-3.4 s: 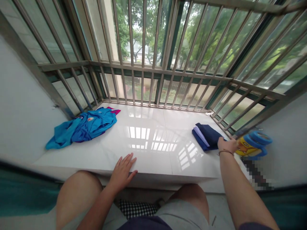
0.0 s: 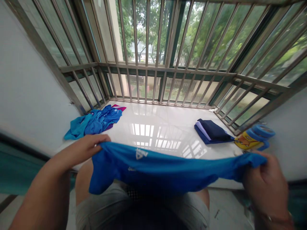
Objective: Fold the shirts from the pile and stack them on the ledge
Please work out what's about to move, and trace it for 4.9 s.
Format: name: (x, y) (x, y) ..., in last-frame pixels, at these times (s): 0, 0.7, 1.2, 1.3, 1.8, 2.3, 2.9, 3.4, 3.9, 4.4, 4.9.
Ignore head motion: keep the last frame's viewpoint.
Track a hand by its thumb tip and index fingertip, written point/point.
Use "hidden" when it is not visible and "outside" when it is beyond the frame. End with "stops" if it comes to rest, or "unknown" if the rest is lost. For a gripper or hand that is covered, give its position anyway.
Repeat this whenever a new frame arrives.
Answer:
bright blue T-shirt with white logos: (168, 169) (160, 140) (156, 144) (155, 147) (154, 148) (152, 154) (151, 158) (150, 158) (148, 158) (150, 158) (158, 169)
left hand: (111, 138)/(112, 139) (150, 138)/(149, 133) (138, 164)/(139, 155) (134, 162)/(136, 158) (123, 135)/(119, 137) (111, 142)/(109, 141) (132, 142)/(132, 140) (134, 141)/(133, 139) (134, 138)/(133, 140) (126, 140)/(127, 140) (118, 166)/(119, 164)
right hand: (243, 154)/(241, 150) (172, 143)/(173, 137) (163, 176)/(163, 167) (161, 178)/(161, 172) (171, 144)/(172, 139) (172, 165)/(175, 158) (162, 148)/(163, 147) (170, 142)/(169, 145) (166, 148)/(168, 145) (178, 148)/(176, 149) (193, 167)/(189, 166)

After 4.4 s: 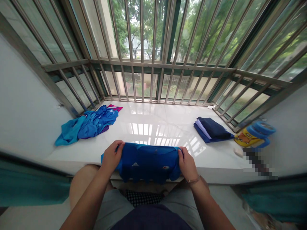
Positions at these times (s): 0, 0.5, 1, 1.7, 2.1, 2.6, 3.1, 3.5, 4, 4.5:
bright blue T-shirt with white logos: (149, 163) (158, 176) (160, 177) (154, 139) (154, 146) (155, 147) (153, 146) (149, 146) (146, 146) (146, 145)
left hand: (123, 144)/(124, 144) (115, 174)/(116, 172) (103, 175)/(106, 173) (128, 102)/(127, 99) (145, 141)/(145, 133) (147, 142)/(145, 136) (171, 133)/(171, 127) (166, 129)/(168, 125) (167, 129)/(166, 127) (170, 127)/(169, 125)
right hand: (179, 150)/(176, 151) (196, 171)/(191, 169) (210, 171)/(209, 169) (171, 99)/(174, 96) (158, 144)/(159, 137) (181, 138)/(184, 137) (191, 136)/(191, 138) (176, 140)/(173, 138) (178, 145)/(180, 145) (180, 144)/(180, 145)

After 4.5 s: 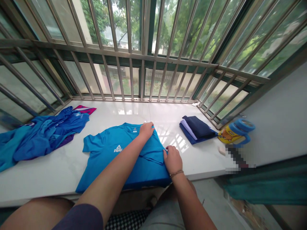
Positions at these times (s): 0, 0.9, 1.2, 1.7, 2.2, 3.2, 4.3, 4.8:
bright blue T-shirt with white logos: (125, 155) (124, 155) (125, 154) (125, 154) (126, 154) (128, 155) (136, 161) (134, 161)
left hand: (154, 130)/(153, 127) (157, 130)/(157, 125) (159, 128)/(160, 127) (160, 130)/(157, 129) (160, 129)/(160, 126) (151, 141)/(154, 134) (103, 168)/(103, 160) (94, 164)/(96, 156)
right hand: (165, 150)/(166, 150) (167, 149)/(168, 150) (170, 148)/(170, 150) (167, 149)/(169, 151) (169, 149)/(170, 149) (155, 160)/(158, 148) stops

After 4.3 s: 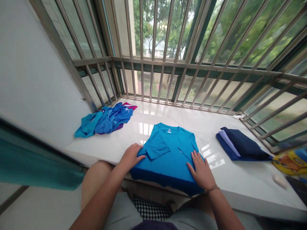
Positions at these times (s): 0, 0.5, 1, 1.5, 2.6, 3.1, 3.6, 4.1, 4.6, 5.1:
left hand: (143, 154)/(143, 149) (138, 150)/(139, 144) (138, 147)/(141, 144) (134, 146)/(139, 144) (151, 132)/(150, 125) (151, 131)/(148, 125) (149, 127)/(146, 125) (149, 131)/(144, 129) (147, 127)/(143, 127) (149, 136)/(151, 134)
right hand: (188, 163)/(190, 152) (188, 162)/(190, 153) (157, 134)/(160, 132) (149, 125)/(150, 124) (147, 154)/(146, 153) (173, 149)/(175, 142) (191, 135)/(193, 134) (196, 137)/(195, 136) (194, 133)/(193, 134) (183, 143)/(181, 138)

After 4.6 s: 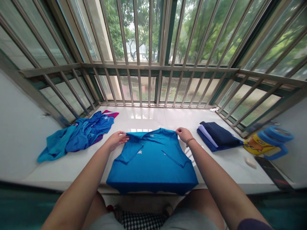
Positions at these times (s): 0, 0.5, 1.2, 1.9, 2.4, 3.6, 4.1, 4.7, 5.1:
bright blue T-shirt with white logos: (152, 160) (151, 164) (152, 166) (152, 166) (153, 163) (153, 166) (153, 168) (151, 162) (151, 159)
left hand: (128, 134)/(125, 134) (132, 144)/(134, 140) (132, 161)/(135, 160) (127, 143)/(129, 138) (130, 135)/(129, 134) (141, 152)/(139, 142) (131, 153)/(126, 144) unknown
right hand: (177, 132)/(176, 133) (167, 144)/(165, 139) (168, 163)/(167, 159) (175, 145)/(173, 139) (175, 135)/(174, 134) (166, 153)/(170, 144) (165, 153)/(170, 144) unknown

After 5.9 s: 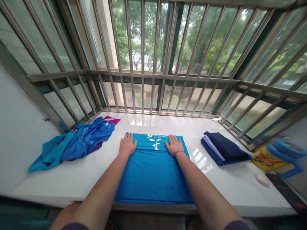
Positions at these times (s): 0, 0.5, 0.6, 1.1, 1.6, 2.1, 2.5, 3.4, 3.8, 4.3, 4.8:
bright blue T-shirt with white logos: (153, 167) (153, 168) (153, 168) (153, 168) (153, 169) (154, 167) (154, 176) (155, 180) (157, 179) (156, 179) (157, 173)
right hand: (165, 141)/(169, 135) (165, 141)/(169, 135) (165, 141)/(169, 135) (165, 141)/(169, 135) (175, 141)/(175, 136) (181, 140)/(180, 139) (190, 166)/(186, 164) (202, 206)/(191, 193) (208, 202)/(199, 194) (204, 194)/(200, 192) (194, 179)/(200, 182)

